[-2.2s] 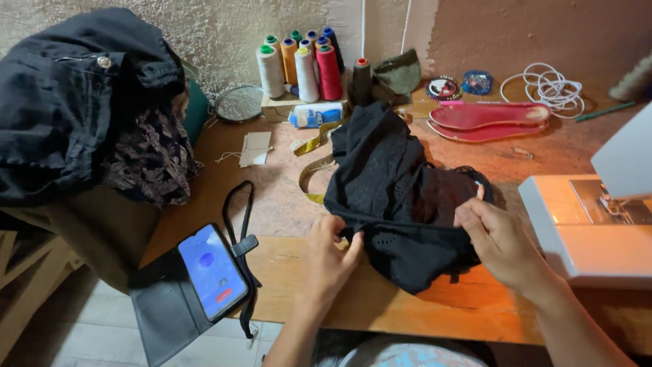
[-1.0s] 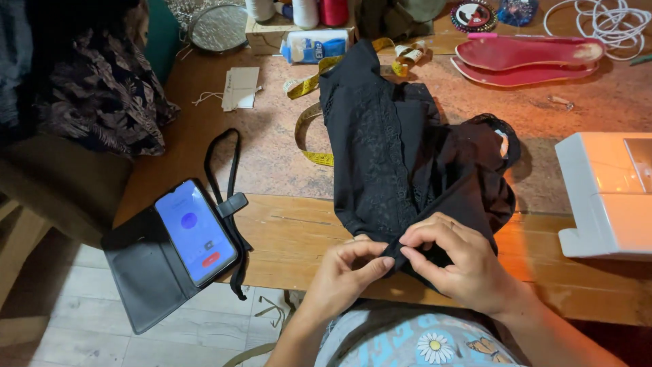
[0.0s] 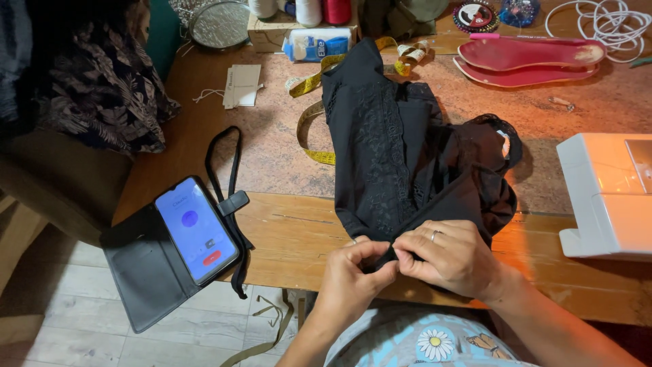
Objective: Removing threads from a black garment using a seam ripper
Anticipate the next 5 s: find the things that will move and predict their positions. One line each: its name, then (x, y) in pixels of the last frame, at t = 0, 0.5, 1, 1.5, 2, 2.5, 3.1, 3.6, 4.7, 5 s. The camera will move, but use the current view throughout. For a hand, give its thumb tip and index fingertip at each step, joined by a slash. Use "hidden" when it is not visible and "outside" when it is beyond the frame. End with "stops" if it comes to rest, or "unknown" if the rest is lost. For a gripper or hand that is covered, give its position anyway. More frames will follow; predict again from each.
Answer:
left hand: (398, 264)/(397, 256) (378, 274)/(375, 265) (386, 277)/(383, 270) (385, 277)/(374, 271) (388, 279)/(376, 278) (386, 283)/(371, 257) (393, 273)/(386, 253) (373, 248)/(375, 256) (427, 235)/(428, 230) (423, 236)/(423, 224)
right hand: (396, 247)/(402, 248) (390, 258)/(391, 259) (387, 263)/(388, 260) (390, 265)/(391, 267) (385, 263)/(392, 268) (471, 212)/(469, 212) (402, 242)/(404, 241) (440, 246)/(439, 244) (439, 222)/(440, 222) (460, 215)/(462, 214)

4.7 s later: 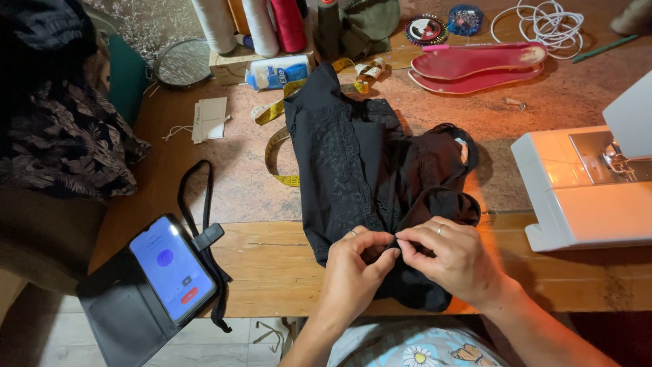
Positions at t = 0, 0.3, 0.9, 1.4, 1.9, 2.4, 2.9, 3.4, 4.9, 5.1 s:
black lace-trimmed garment: (379, 189) (378, 188) (381, 185) (380, 198) (373, 205) (374, 203) (377, 202) (376, 203) stops
left hand: (395, 249)/(396, 243) (393, 249)/(392, 237) (423, 218)/(412, 196) (409, 261)/(416, 226) (388, 278)/(402, 237) (381, 275)/(401, 234) (380, 268)/(399, 231) (392, 222)/(398, 219) (385, 216)/(389, 217) (385, 216)/(390, 218)
right hand: (404, 236)/(404, 236) (425, 225)/(426, 225) (445, 200)/(447, 193) (418, 230)/(412, 217) (424, 216)/(419, 216) (473, 223)/(467, 224) outside/(633, 212) outside/(647, 309) unknown

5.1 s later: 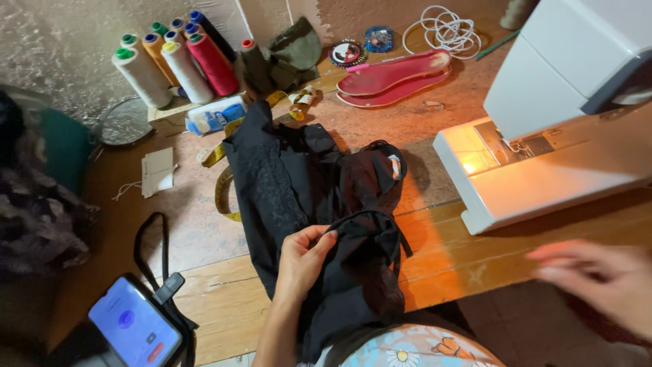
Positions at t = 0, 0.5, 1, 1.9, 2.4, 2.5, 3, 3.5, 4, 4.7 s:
black lace-trimmed garment: (320, 224) (317, 221) (259, 89) (326, 201) (326, 196) (325, 194) (335, 200) (338, 202) (333, 200) (335, 198)
left hand: (334, 232)/(339, 234) (323, 225)/(324, 224) (14, 45)/outside (268, 307)/(258, 313) (281, 287)/(277, 278) (283, 283)/(280, 279) (302, 281)/(303, 281) (298, 293)/(301, 275) (294, 289)/(298, 281) (295, 289)/(299, 274)
right hand: (543, 273)/(530, 255) (374, 248)/(399, 248) (436, 12)/outside (412, 218)/(381, 186) (320, 270)/(317, 263) (315, 265)/(311, 256) (327, 250)/(320, 245) (339, 230)/(329, 225) (294, 279)/(279, 266) (299, 269)/(292, 264)

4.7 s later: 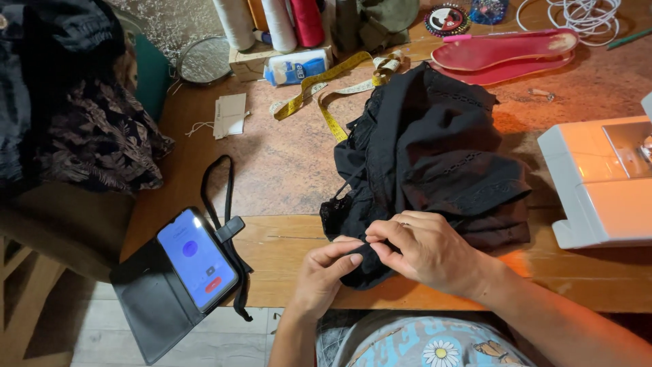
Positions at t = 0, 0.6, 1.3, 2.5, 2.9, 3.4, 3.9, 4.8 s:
left hand: (359, 259)/(365, 245) (359, 258)/(358, 255) (362, 261)/(357, 256) (383, 254)/(379, 256) (392, 270)/(379, 279) (394, 268)/(380, 278) (396, 267)/(380, 276) (422, 245)/(429, 235)
right hand: (374, 241)/(372, 234) (384, 243)/(392, 230) (388, 233)/(395, 229) (460, 222)/(458, 221) (435, 261)/(441, 253) (404, 262)/(423, 276) (484, 279)/(498, 274) (474, 215)/(471, 200)

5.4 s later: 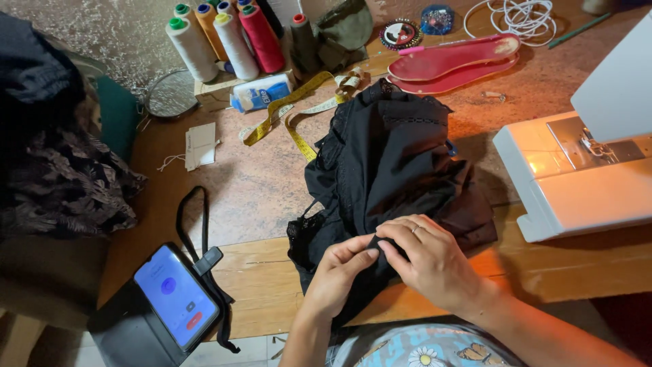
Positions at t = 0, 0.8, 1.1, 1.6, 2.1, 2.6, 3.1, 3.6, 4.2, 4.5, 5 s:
black lace-trimmed garment: (387, 194) (385, 192) (387, 193) (386, 195) (387, 196) (380, 191) (410, 203) (384, 219) (395, 219) stops
left hand: (377, 253)/(387, 235) (379, 257)/(381, 244) (381, 256)/(380, 248) (382, 258)/(381, 246) (386, 261)/(380, 241) (399, 220)/(394, 223) (312, 225)/(305, 235) (348, 279)/(350, 271) (358, 296)/(367, 265) stops
right hand: (383, 240)/(380, 233) (383, 245)/(385, 234) (384, 248)/(388, 232) (386, 242)/(394, 236) (454, 268)/(469, 249) (417, 220)/(444, 201) (499, 88)/(493, 77) (425, 195)/(425, 179) (374, 263)/(385, 259) (374, 257)/(378, 259) (368, 272)/(381, 269)

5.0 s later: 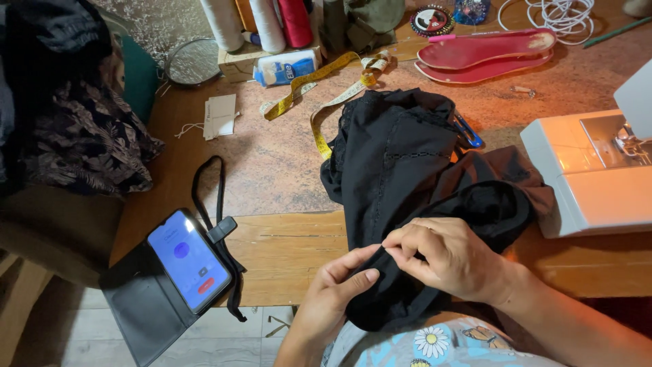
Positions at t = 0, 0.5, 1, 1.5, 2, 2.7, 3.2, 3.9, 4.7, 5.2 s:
left hand: (376, 275)/(385, 246) (374, 269)/(381, 243) (402, 245)/(393, 218) (427, 232)/(429, 204) (424, 243)/(428, 206) (413, 253)/(414, 224) (409, 258)/(409, 229) (405, 260)/(408, 231) (393, 263)/(398, 238) (398, 262)/(404, 237)
right hand: (390, 249)/(405, 246) (413, 234)/(424, 232) (538, 222)/(561, 216) (457, 213)/(464, 200) (443, 202)/(457, 198) (420, 229)/(446, 225) (445, 216)/(468, 216) (421, 233)/(441, 230) (422, 247)/(446, 239) (412, 242)/(434, 234)

